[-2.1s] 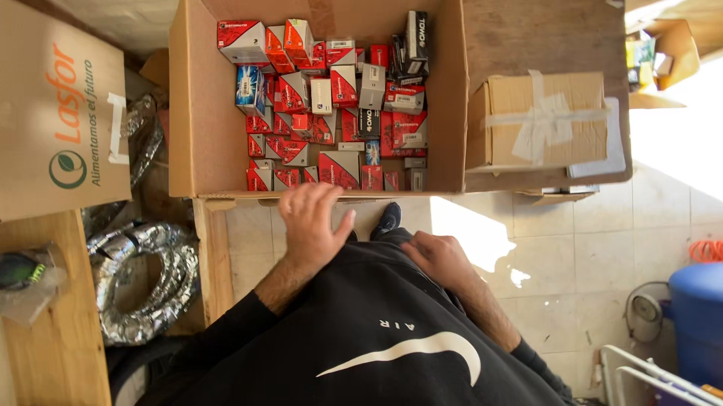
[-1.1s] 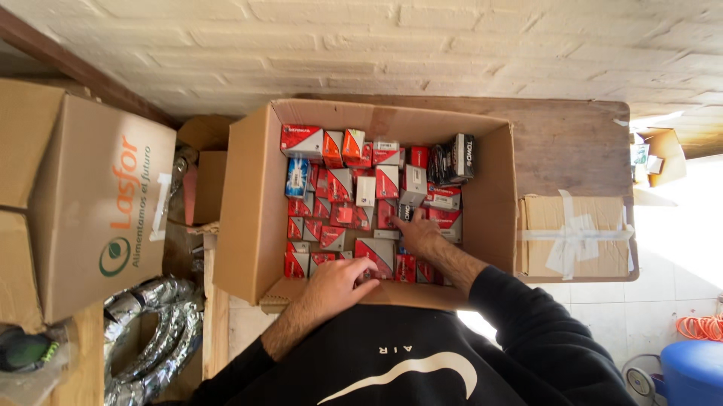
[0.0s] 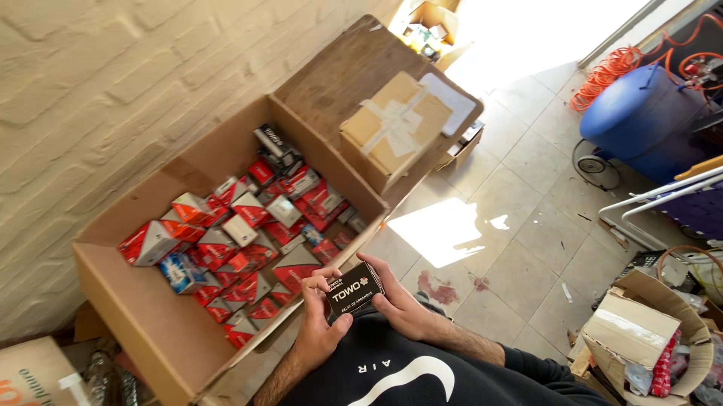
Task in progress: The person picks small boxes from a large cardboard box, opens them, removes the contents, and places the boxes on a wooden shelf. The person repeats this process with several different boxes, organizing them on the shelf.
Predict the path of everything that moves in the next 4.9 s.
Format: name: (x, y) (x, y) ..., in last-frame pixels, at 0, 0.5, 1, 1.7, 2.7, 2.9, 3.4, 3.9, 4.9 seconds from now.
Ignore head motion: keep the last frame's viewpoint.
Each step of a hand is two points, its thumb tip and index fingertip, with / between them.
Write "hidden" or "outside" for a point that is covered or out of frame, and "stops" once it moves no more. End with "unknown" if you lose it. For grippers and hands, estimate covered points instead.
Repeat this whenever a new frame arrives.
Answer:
small black TOWO box: (352, 291) (521, 301) (558, 300) (526, 226) (482, 183) (484, 173) (489, 143) (475, 158) (418, 100)
clear plastic bag: hidden hidden hidden hidden hidden hidden hidden (448, 175) (427, 125)
black relay with yellow and green wires: hidden hidden hidden hidden hidden hidden hidden (457, 178) (425, 138)
left hand: (348, 316)/(328, 291) (502, 303)/(503, 278) (543, 312)/(535, 283) (504, 219)/(502, 217) (466, 201)/(465, 195) (474, 196)/(463, 187) (499, 156)/(491, 162) (434, 181)/(433, 186) (443, 143)/(407, 131)
right hand: (375, 295)/(359, 253) (504, 294)/(486, 273) (534, 296)/(524, 278) (521, 233)/(518, 214) (502, 176)/(474, 172) (498, 172)/(484, 149) (509, 157)/(484, 147) (490, 172)/(470, 155) (440, 132)/(433, 100)

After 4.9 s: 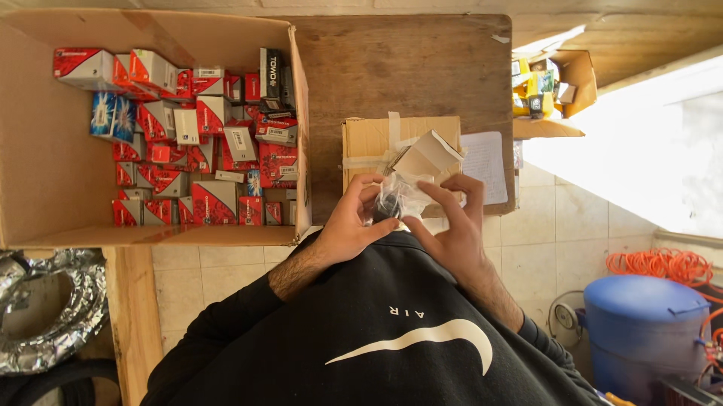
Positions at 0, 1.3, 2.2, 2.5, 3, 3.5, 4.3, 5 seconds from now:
clear plastic bag: (401, 197) (424, 244) (466, 266) (478, 273) (466, 275) (433, 258) (382, 273) (362, 287)
black relay with yellow and green wires: (387, 206) (435, 251) (498, 251) (501, 251) (490, 254) (463, 251) (412, 264) (388, 270)
left hand: (400, 226)/(385, 182) (413, 239)/(408, 248) (496, 262)/(490, 246) (494, 257)/(502, 253) (489, 263)/(474, 277) (463, 263)/(453, 228) (410, 271)/(409, 260) (386, 277)/(397, 256)
right hand: (404, 216)/(425, 183) (429, 259)/(434, 228) (506, 250)/(484, 232) (505, 251)/(484, 233) (498, 244)/(472, 234) (474, 239)/(449, 224) (426, 252)/(404, 240) (403, 254)/(386, 245)

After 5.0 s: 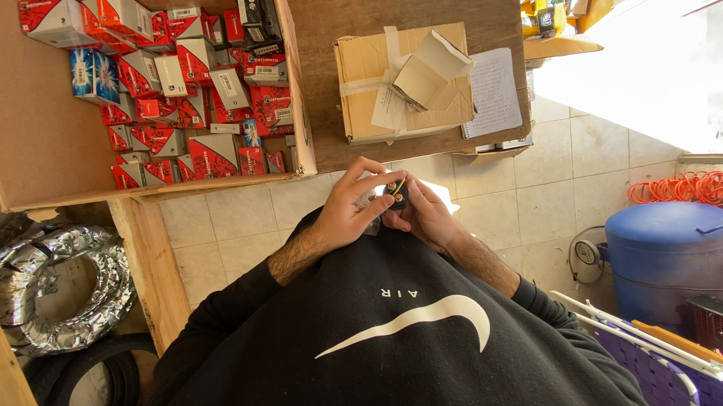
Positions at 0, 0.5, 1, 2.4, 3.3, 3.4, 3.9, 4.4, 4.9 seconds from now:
clear plastic bag: (368, 210) (370, 215) (385, 217) (385, 200) (374, 200) (373, 199) (366, 198) stops
black relay with yellow and green wires: (395, 195) (399, 201) (408, 204) (419, 181) (413, 188) (411, 191) (406, 190) stops
left hand: (393, 196)/(402, 173) (397, 193)/(396, 185) (405, 191)/(410, 190) (406, 185)/(413, 180) (396, 186)/(397, 182) (401, 188)/(390, 186) (397, 190)/(383, 186) stops
right hand: (410, 180)/(392, 174) (414, 182)/(390, 183) (420, 184)/(395, 188) (427, 173)/(409, 164) (416, 195)/(418, 176) (409, 200)/(414, 177) (411, 197)/(414, 179) stops

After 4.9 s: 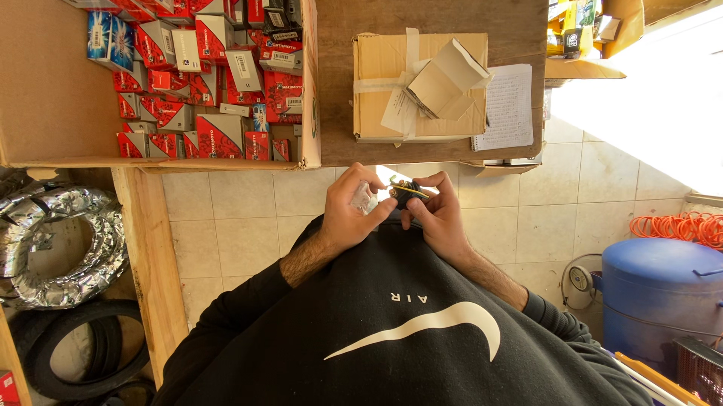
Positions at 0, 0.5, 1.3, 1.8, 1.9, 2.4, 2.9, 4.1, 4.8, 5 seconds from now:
clear plastic bag: (364, 200) (365, 199) (371, 207) (368, 209) (367, 207) (363, 210) (380, 208) (421, 149) (406, 165) (393, 165)
black relay with yellow and green wires: (407, 194) (406, 191) (408, 196) (417, 192) (415, 192) (406, 196) (422, 193) (471, 152) (454, 171) (441, 181)
left hand: (396, 198)/(383, 188) (394, 188)/(387, 186) (392, 190)/(395, 181) (397, 196)/(395, 192) (390, 188)/(390, 186) (394, 204)/(384, 200) (411, 199)/(404, 193) (419, 136)/(402, 136) (390, 174)/(390, 166) (373, 167)/(375, 166)
right hand: (411, 200)/(418, 184) (409, 199)/(421, 182) (419, 197)/(416, 181) (436, 188)/(421, 174) (432, 189)/(418, 174) (427, 185)/(408, 170) (413, 204)/(416, 173) (445, 156)/(465, 147) (426, 165)/(448, 165) (414, 172)/(433, 172)

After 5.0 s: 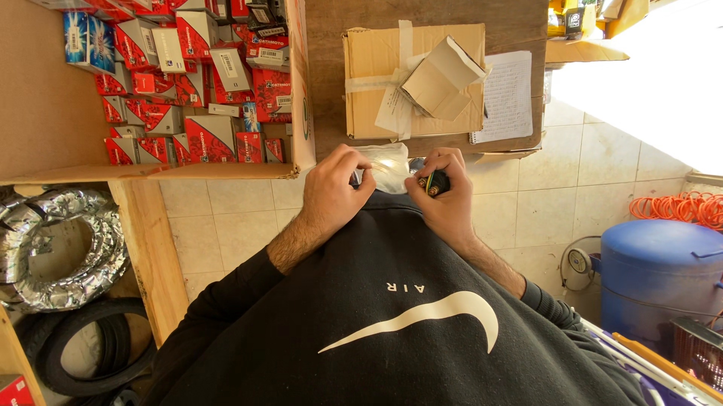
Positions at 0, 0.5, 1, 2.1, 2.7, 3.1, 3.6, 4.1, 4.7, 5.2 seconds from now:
clear plastic bag: (385, 168) (378, 170) (387, 163) (384, 171) (363, 156) (368, 166) (366, 164) (352, 156) (370, 159) (383, 174)
black relay with yellow and green wires: (435, 183) (419, 186) (382, 202) (386, 147) (395, 149) (391, 157) (418, 176) (372, 194) (389, 174) (388, 180)
left hand: (365, 171)/(367, 170) (377, 176)/(368, 178) (379, 174)/(371, 182) (370, 167)/(366, 171) (355, 166)/(348, 168) (355, 173)/(348, 178) (353, 171)/(343, 178) (354, 182)/(352, 185) (368, 195)/(367, 195) (374, 194)/(371, 194)
right hand: (407, 175)/(426, 175) (401, 194)/(411, 171) (377, 215)/(383, 181) (387, 184)/(383, 187) (384, 157)/(406, 149) (380, 165)/(399, 159) (435, 183)/(409, 153) (371, 206)/(368, 178) (381, 183)/(396, 158) (388, 178)/(400, 159)

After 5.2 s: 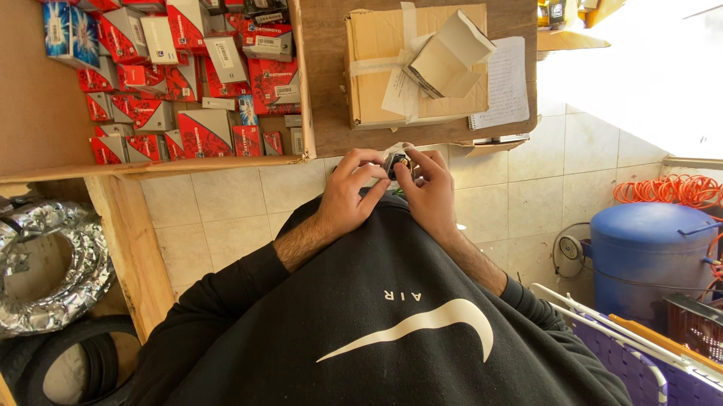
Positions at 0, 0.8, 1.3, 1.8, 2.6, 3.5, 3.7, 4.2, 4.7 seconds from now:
small black TOWO box: (448, 56) (448, 56) (448, 56) (448, 56) (448, 56) (448, 56) (448, 56) (436, 57) (436, 49)
clear plastic bag: (394, 160) (387, 185) (400, 183) (395, 176) (436, 152) (474, 119) (463, 93) (427, 74) hidden
black relay with yellow and green wires: (399, 166) (387, 190) (403, 197) (403, 185) (444, 153) (479, 116) (474, 93) (430, 79) hidden
left hand: (388, 178)/(385, 179) (382, 162)/(377, 170) (403, 194)/(396, 189) (384, 170)/(379, 154) (446, 168)/(443, 141) (480, 139)/(448, 134) (399, 76)/(401, 81) (407, 78)/(405, 54) (412, 73)/(410, 47)
right hand: (397, 165)/(407, 145) (393, 204)/(404, 200) (406, 181)/(431, 167) (391, 202)/(404, 163) (436, 170)/(444, 135) (486, 122)/(484, 94) (465, 110)/(472, 72) (436, 92)/(435, 62) (440, 74)/(441, 69)

